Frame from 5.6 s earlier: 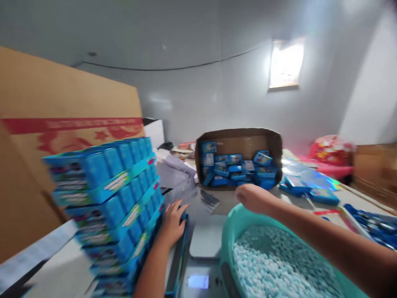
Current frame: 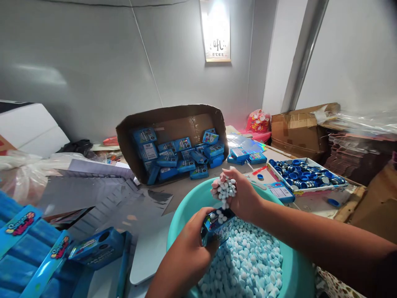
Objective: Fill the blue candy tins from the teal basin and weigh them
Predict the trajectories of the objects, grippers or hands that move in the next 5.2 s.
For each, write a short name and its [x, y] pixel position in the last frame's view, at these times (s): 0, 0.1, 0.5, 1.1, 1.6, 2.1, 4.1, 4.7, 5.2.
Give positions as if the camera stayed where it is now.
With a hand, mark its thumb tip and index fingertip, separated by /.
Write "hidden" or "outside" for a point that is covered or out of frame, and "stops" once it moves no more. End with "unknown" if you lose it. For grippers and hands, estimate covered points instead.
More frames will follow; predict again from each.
blue candy tin: [217, 225] [217, 225] [216, 222] [200, 216] [205, 212] [196, 209] [192, 206] [197, 209] [204, 212]
handful of blue and white candies: hidden hidden hidden hidden hidden hidden hidden [228, 212] [214, 170]
left hand: [218, 239]/[219, 212] [217, 239]/[218, 212] [217, 234]/[218, 210] [208, 221]/[204, 201] [205, 222]/[203, 201] [201, 216]/[193, 196] [195, 216]/[190, 195] [200, 219]/[195, 197] [207, 223]/[204, 200]
right hand: [223, 170]/[225, 180] [223, 170]/[225, 180] [219, 172]/[227, 189] [202, 208]/[200, 209] [205, 204]/[206, 203] [219, 192]/[215, 194] [200, 272]/[189, 265] [216, 212]/[222, 224] [207, 154]/[209, 163]

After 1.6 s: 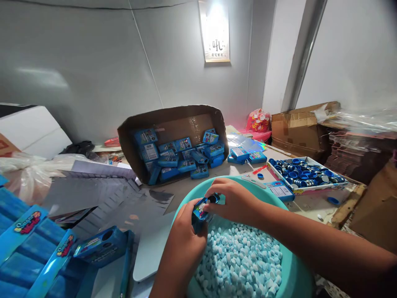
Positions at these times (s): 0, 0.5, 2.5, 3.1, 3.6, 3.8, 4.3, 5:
blue candy tin: [205, 210] [196, 208] [193, 205] [198, 208] [205, 211] [210, 215] [213, 213] [214, 213]
handful of blue and white candies: hidden hidden hidden [228, 210] [213, 169] [216, 167] [214, 168] [217, 171]
left hand: [205, 220]/[204, 200] [202, 215]/[194, 195] [196, 215]/[190, 194] [201, 217]/[196, 196] [207, 221]/[204, 199] [211, 223]/[208, 201] [216, 223]/[214, 204] [219, 220]/[213, 202]
right hand: [205, 202]/[206, 202] [219, 191]/[215, 193] [201, 268]/[191, 262] [215, 210]/[221, 221] [207, 154]/[208, 162] [211, 153]/[211, 161] [209, 155]/[210, 162] [211, 156]/[211, 163]

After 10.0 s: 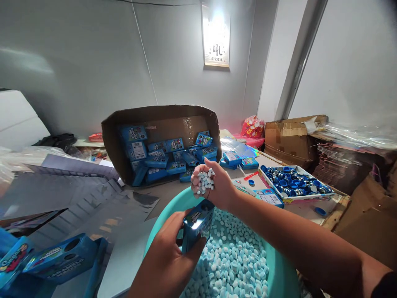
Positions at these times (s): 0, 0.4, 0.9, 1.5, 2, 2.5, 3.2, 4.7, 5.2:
blue candy tin: [198, 225] [197, 225] [195, 223] [187, 217] [172, 212] [173, 215] [101, 227] [117, 241] [66, 273]
handful of blue and white candies: [205, 181] [204, 181] [203, 184] [195, 197] hidden hidden hidden hidden hidden
left hand: [202, 234]/[202, 214] [202, 232]/[201, 210] [201, 231]/[199, 211] [193, 221]/[187, 207] [181, 216]/[170, 199] [182, 217]/[169, 201] [112, 228]/[93, 216] [124, 242]/[108, 220] [40, 292]/[70, 254]
right hand: [202, 160]/[197, 174] [202, 160]/[197, 176] [202, 155]/[194, 182] [195, 163]/[179, 194] [197, 167]/[180, 188] [181, 190]/[173, 201] [182, 234]/[181, 227] [207, 285]/[194, 278] [206, 292]/[193, 277]

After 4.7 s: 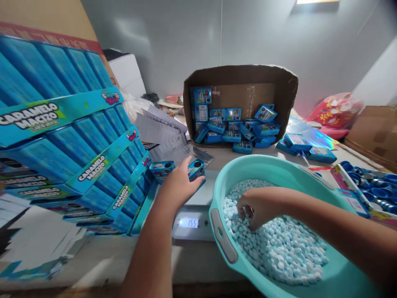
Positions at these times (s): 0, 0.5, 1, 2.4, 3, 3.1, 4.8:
blue candy tin: [195, 171] [169, 176] [169, 177] [170, 176] [171, 175] [171, 173] [163, 177]
blue candy tin: [216, 127] [216, 127] [216, 127] [216, 127] [216, 127] [216, 127] [230, 160]
left hand: [200, 173]/[189, 155] [161, 179]/[171, 167] [159, 164]/[163, 160] [170, 171]/[160, 169] [178, 173]/[171, 171] [178, 169]/[168, 162] [255, 169]/[254, 162]
right hand: [258, 231]/[243, 221] [258, 235]/[243, 220] [259, 235]/[244, 221] [257, 234]/[244, 220] [258, 233]/[243, 219] [259, 233]/[243, 218] [271, 173]/[264, 183]

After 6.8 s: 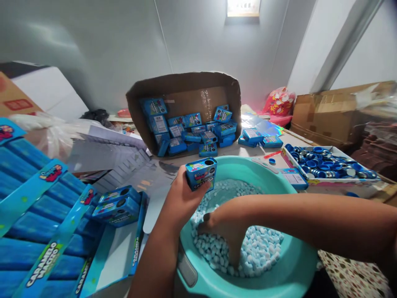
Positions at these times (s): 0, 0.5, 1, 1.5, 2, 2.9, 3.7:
blue candy tin: [202, 174] [204, 176] [206, 177] [211, 174] [212, 183] [218, 183] [213, 178]
handful of blue and white candies: hidden hidden hidden [219, 203] [211, 146] [215, 155] hidden
left hand: [209, 181]/[198, 174] [210, 182]/[200, 175] [208, 186]/[196, 170] [209, 189]/[199, 169] [213, 188]/[209, 173] [217, 192]/[213, 177] [213, 187]/[208, 170]
right hand: [238, 271]/[198, 235] [236, 265]/[209, 240] unknown

